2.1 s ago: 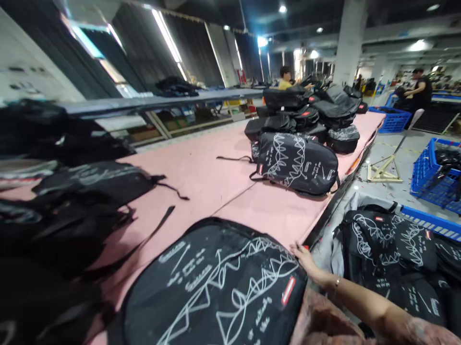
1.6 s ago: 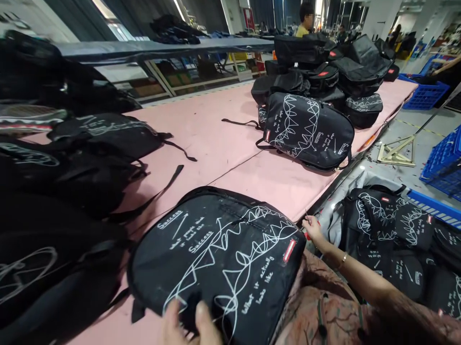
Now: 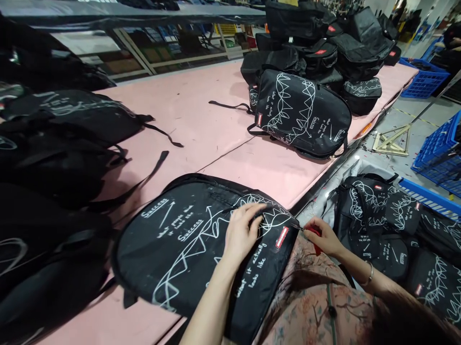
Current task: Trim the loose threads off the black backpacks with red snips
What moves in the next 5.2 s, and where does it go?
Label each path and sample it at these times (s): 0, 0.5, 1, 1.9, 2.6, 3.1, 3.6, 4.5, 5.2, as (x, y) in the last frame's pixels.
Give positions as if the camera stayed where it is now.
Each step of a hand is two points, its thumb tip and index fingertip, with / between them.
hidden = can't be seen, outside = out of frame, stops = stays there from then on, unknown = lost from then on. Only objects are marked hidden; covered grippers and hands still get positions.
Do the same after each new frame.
black backpack with white scribble print: (204, 249) (200, 251) (198, 254) (206, 246) (206, 249) (205, 250) (202, 253) (192, 261) (189, 267)
red thread snips: (313, 235) (303, 249) (299, 248) (292, 206) (284, 214) (282, 218) (297, 207) (289, 210) (280, 223)
left hand: (264, 217)/(267, 215) (269, 255)/(274, 252) (265, 256)/(270, 253) (278, 280)/(274, 255) (273, 278)/(272, 254) (273, 277)/(272, 257) (272, 278)/(273, 259) (271, 280)/(270, 262) (271, 281)/(270, 263)
right hand: (304, 232)/(305, 232) (298, 261)/(294, 252) (291, 255)/(290, 252) (296, 219)/(293, 218) (287, 228)/(287, 229) (285, 231)/(286, 234) (297, 212)/(297, 211) (289, 215)/(289, 216) (282, 230)/(283, 231)

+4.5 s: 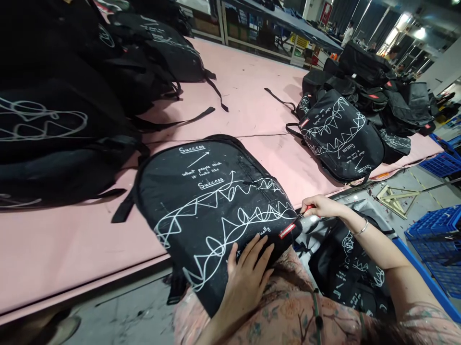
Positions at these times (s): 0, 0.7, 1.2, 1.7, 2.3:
red thread snips: (305, 210) (294, 217) (301, 212) (294, 217) (295, 218)
right hand: (304, 215)/(303, 216) (293, 225)/(294, 225) (299, 219)/(299, 219) (294, 224)/(294, 224) (292, 224)/(293, 225)

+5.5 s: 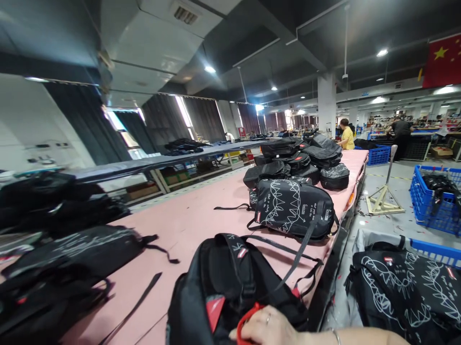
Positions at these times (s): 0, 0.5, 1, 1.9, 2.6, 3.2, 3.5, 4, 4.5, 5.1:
black backpack with white scribble print: (234, 292) (236, 315) (237, 337) (235, 333) outside (229, 344) (230, 344) outside outside outside
red thread snips: (246, 321) (255, 341) outside outside outside outside outside outside outside outside

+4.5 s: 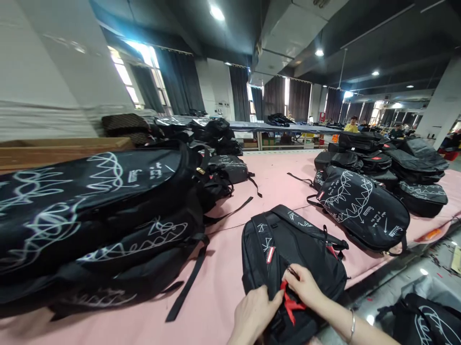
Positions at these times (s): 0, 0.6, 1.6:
black backpack with white scribble print: (292, 264) (296, 273) (290, 267)
red thread snips: (290, 286) (275, 309) (278, 284)
left hand: (280, 289)/(270, 302) (244, 293)/(245, 303) (247, 298)/(255, 293)
right hand: (284, 273)/(284, 281) (268, 307)/(262, 308) (275, 298)/(268, 294)

